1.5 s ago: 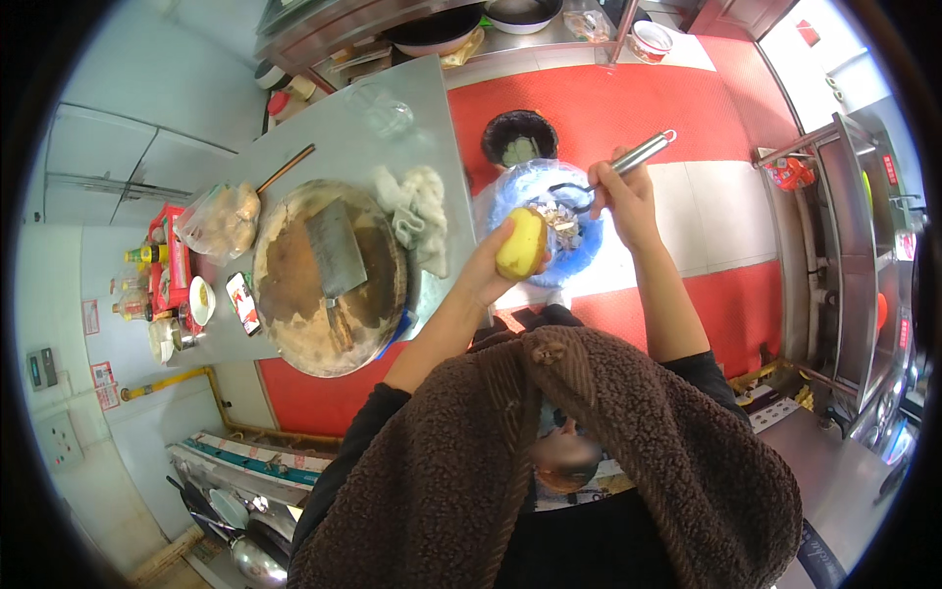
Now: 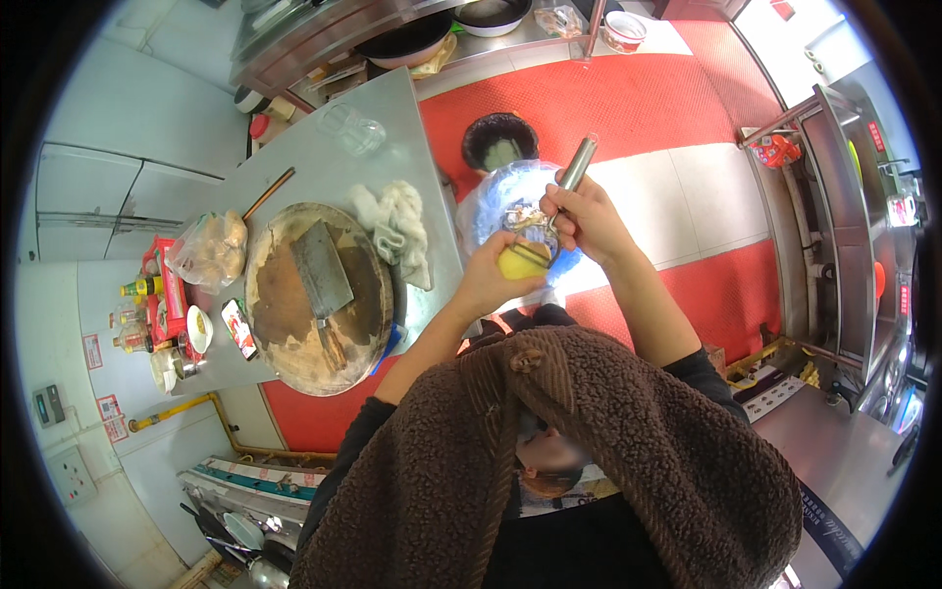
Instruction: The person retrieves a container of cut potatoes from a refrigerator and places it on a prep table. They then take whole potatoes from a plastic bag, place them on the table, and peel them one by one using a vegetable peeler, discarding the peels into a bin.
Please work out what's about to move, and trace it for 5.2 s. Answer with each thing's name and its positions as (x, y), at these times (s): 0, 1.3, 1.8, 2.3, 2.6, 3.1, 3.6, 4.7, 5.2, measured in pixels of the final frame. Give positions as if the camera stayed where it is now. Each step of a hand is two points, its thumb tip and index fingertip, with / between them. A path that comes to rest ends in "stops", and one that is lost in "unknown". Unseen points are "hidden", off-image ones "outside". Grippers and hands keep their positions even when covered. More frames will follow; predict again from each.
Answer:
yellow potato: (523, 261) (494, 246) (508, 259) (501, 253) (507, 254) (498, 266) (512, 261) (564, 250) (527, 240)
steel vegetable peeler: (561, 196) (582, 187) (568, 184) (548, 206) (541, 203) (579, 168) (555, 190) (580, 185) (577, 181)
left hand: (543, 281)/(527, 249) (472, 221)/(503, 223) (492, 229)/(523, 236) (481, 225)/(518, 233) (488, 228)/(528, 238) (472, 231)/(521, 243) (490, 229)/(532, 245) (575, 289)/(556, 241) (540, 271)/(518, 234)
right hand: (554, 186)/(559, 184) (576, 179)/(581, 173) (565, 173)/(567, 176) (542, 197)/(544, 189) (541, 189)/(539, 185) (563, 170)/(568, 164) (553, 185)/(556, 179) (571, 181)/(574, 179) (564, 174)/(573, 175)

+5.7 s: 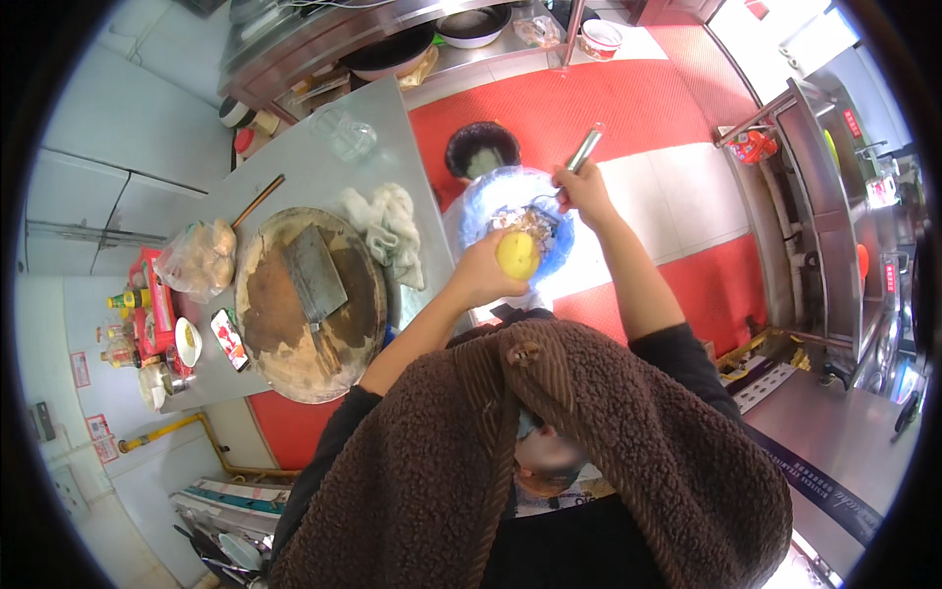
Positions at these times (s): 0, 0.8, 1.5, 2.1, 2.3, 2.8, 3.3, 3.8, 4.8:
steel vegetable peeler: (573, 166) (587, 166) (591, 186) (583, 172) (586, 170) (598, 169) (580, 162) (552, 185) (574, 173)
left hand: (529, 281)/(515, 245) (525, 282)/(514, 244) (529, 266)/(512, 227) (534, 283)/(526, 234) (529, 271)/(517, 224) (532, 267)/(518, 218) (530, 284)/(526, 231) (531, 259)/(528, 227) (519, 278)/(530, 240)
right hand: (556, 169)/(559, 178) (572, 156)/(575, 168) (583, 174)/(585, 181) (571, 158)/(576, 171) (580, 159)/(581, 164) (590, 153)/(590, 167) (570, 152)/(575, 157) (548, 175)/(549, 175) (559, 166)/(561, 172)

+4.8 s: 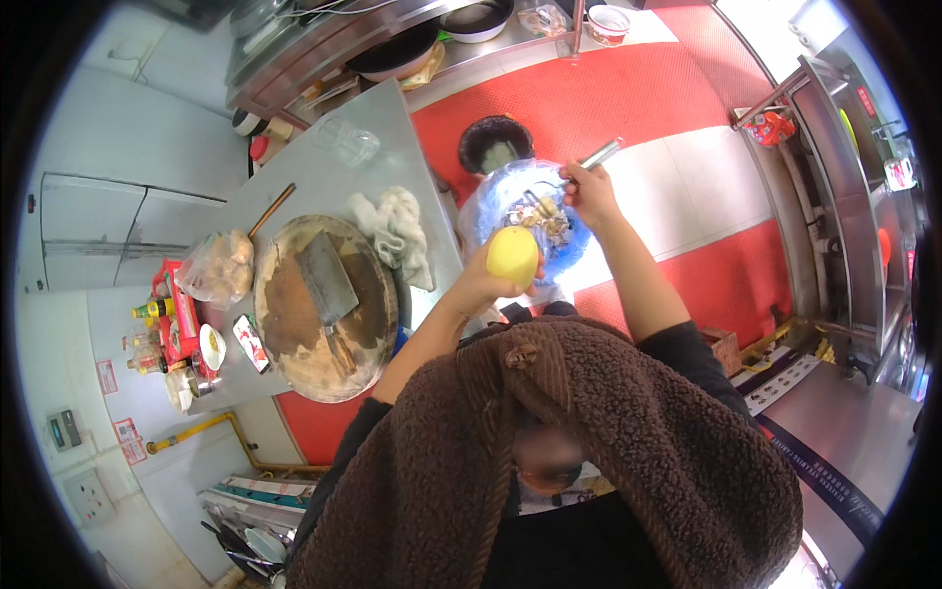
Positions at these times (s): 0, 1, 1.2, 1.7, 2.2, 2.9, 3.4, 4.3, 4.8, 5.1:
yellow potato: (512, 256) (502, 247) (503, 246) (504, 258) (484, 280) (513, 269) (379, 377) (302, 342) stops
steel vegetable peeler: (578, 169) (565, 175) (589, 172) (564, 176) (571, 174) (569, 166) (568, 176) (639, 213) (661, 244) (665, 263)
clear plastic bag of potatoes: (216, 267) (216, 267) (216, 267) (216, 267) (216, 267) (216, 267) (216, 267) (222, 294) (245, 273) (255, 257)
left hand: (522, 279)/(534, 240) (480, 222)/(519, 226) (479, 223)/(519, 227) (486, 223)/(525, 241) (465, 241)/(501, 249) (491, 231)/(513, 238) (341, 364)/(370, 352) (238, 292)/(233, 289) (279, 244)/(283, 245) (267, 252)/(258, 242)
right hand: (563, 163)/(566, 168) (564, 162)/(566, 169) (579, 156)/(577, 164) (569, 160)/(569, 163) (560, 165)/(562, 168) (556, 163)/(559, 169) (554, 180)/(557, 177) (631, 200)/(636, 198) (656, 228)/(659, 226) (659, 245)/(662, 245)

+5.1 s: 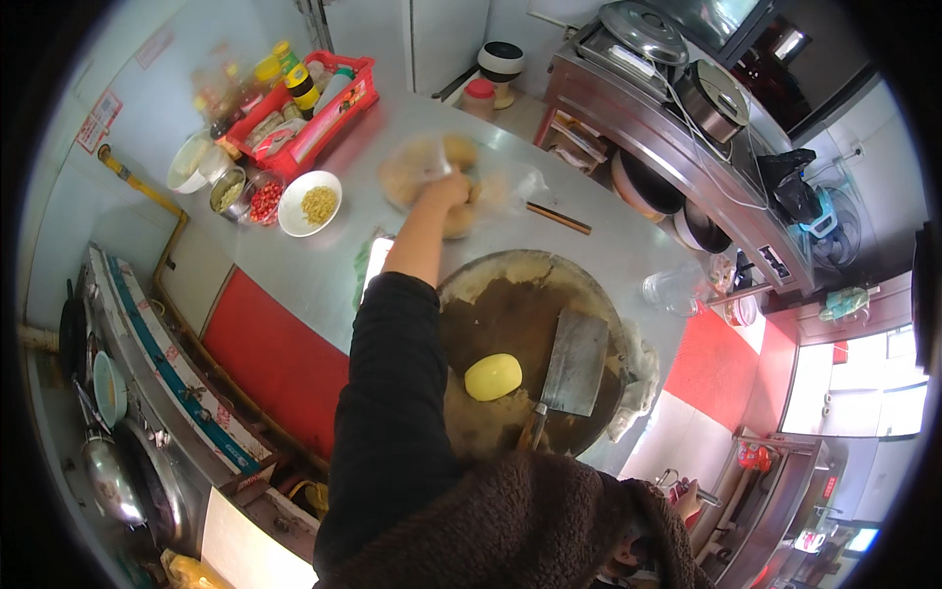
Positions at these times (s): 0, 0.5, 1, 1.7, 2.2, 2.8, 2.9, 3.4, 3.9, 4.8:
yellow-brown potato: hidden hidden (634, 321) (694, 461) (691, 428) (693, 436) (691, 425) (692, 430) (685, 420) (689, 435)
steel vegetable peeler: (689, 490) (684, 498) (732, 445) (739, 443) (746, 439) (746, 425) (751, 427) (740, 410) (734, 428) (749, 424)
clear plastic bag of potatoes: (446, 178) (439, 179) (501, 176) stops
left hand: (461, 190)/(457, 167) (456, 193)/(443, 159) (638, 284)/(658, 308) (710, 433)/(708, 455) (706, 402)/(702, 421) (712, 410)/(706, 429) (708, 398)/(704, 416) (708, 408)/(701, 422) (699, 393)/(698, 413) (705, 409)/(704, 432)
right hand: (696, 479)/(694, 479) (693, 489)/(691, 488) (746, 438)/(735, 432) (747, 434)/(741, 437) (745, 434)/(741, 437) (748, 415)/(744, 420) (752, 420)/(747, 424) (740, 402)/(737, 406) (736, 424)/(732, 422) (750, 413)/(749, 418)

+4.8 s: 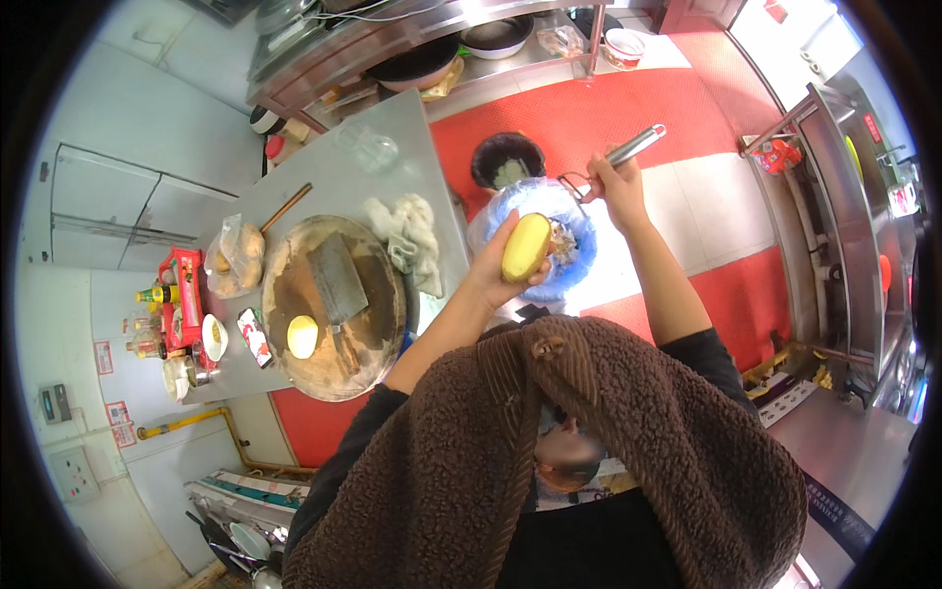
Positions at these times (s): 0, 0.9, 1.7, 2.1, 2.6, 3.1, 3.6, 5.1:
yellow-brown potato: (525, 247) (515, 234) (530, 237) (512, 251) (521, 241) (525, 241) (537, 252) (511, 234)
steel vegetable peeler: (609, 163) (613, 161) (578, 186) (586, 173) (567, 184) (601, 176) (606, 188) (607, 187)
left hand: (514, 209)/(546, 227) (496, 198)/(532, 211) (517, 199)/(550, 219) (502, 212)/(539, 228) (539, 251)/(538, 225) (537, 264)/(527, 219) (541, 277)/(538, 221) (529, 253)/(513, 220)
right hand: (593, 153)/(602, 158) (601, 152)/(610, 157) (580, 168)/(576, 175) (572, 168)/(575, 179) (558, 179)/(562, 182) (589, 170)/(593, 181) (590, 174)/(596, 186) (594, 181)/(602, 184)

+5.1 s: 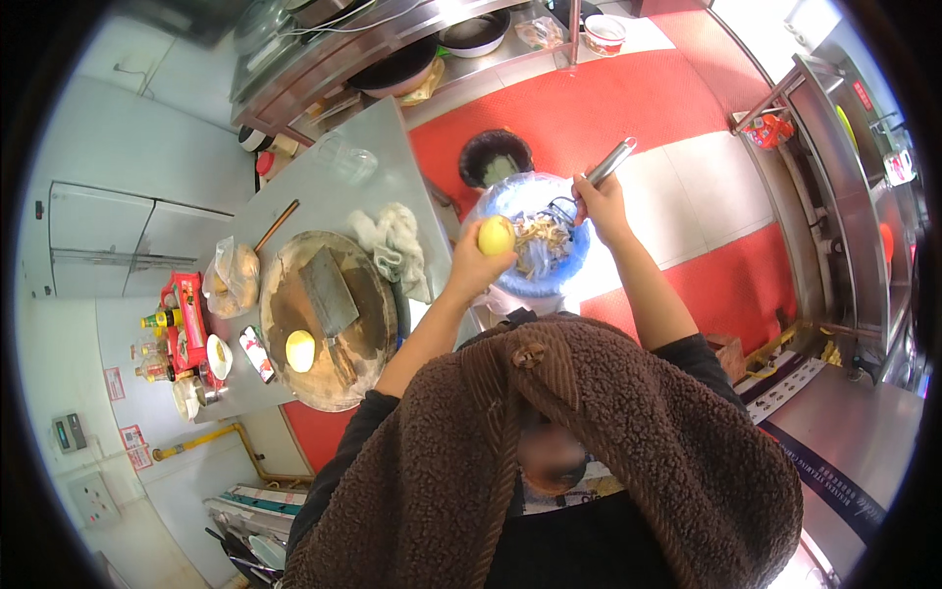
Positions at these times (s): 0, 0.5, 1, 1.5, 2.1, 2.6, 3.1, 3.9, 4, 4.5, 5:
yellow-brown potato: (496, 237) (509, 245) (509, 246) (509, 247) (502, 246) (498, 244) (504, 246) (485, 260) (486, 261) (488, 270) (530, 286)
steel vegetable peeler: (590, 181) (550, 194) (547, 194) (562, 186) (580, 179) (589, 183) (539, 207) (591, 183) (597, 192) (559, 205) (558, 205)
left hand: (516, 255)/(498, 222) (522, 263)/(511, 227) (522, 262)/(522, 231) (523, 257)/(523, 230) (516, 257)/(515, 223) (505, 251)/(512, 222) (482, 216)/(515, 224) (463, 224)/(495, 230) (466, 226)/(497, 232) (475, 238)/(504, 243) (543, 301)/(558, 265)
right hand: (577, 176)/(585, 179) (542, 185)/(546, 187) (544, 186)/(549, 193) (552, 180)/(556, 186) (572, 168)/(575, 175) (580, 173)/(586, 177) (530, 200)/(535, 201) (582, 177)/(583, 185) (588, 178)/(589, 187) (554, 188)/(557, 197) (554, 184)/(559, 196)

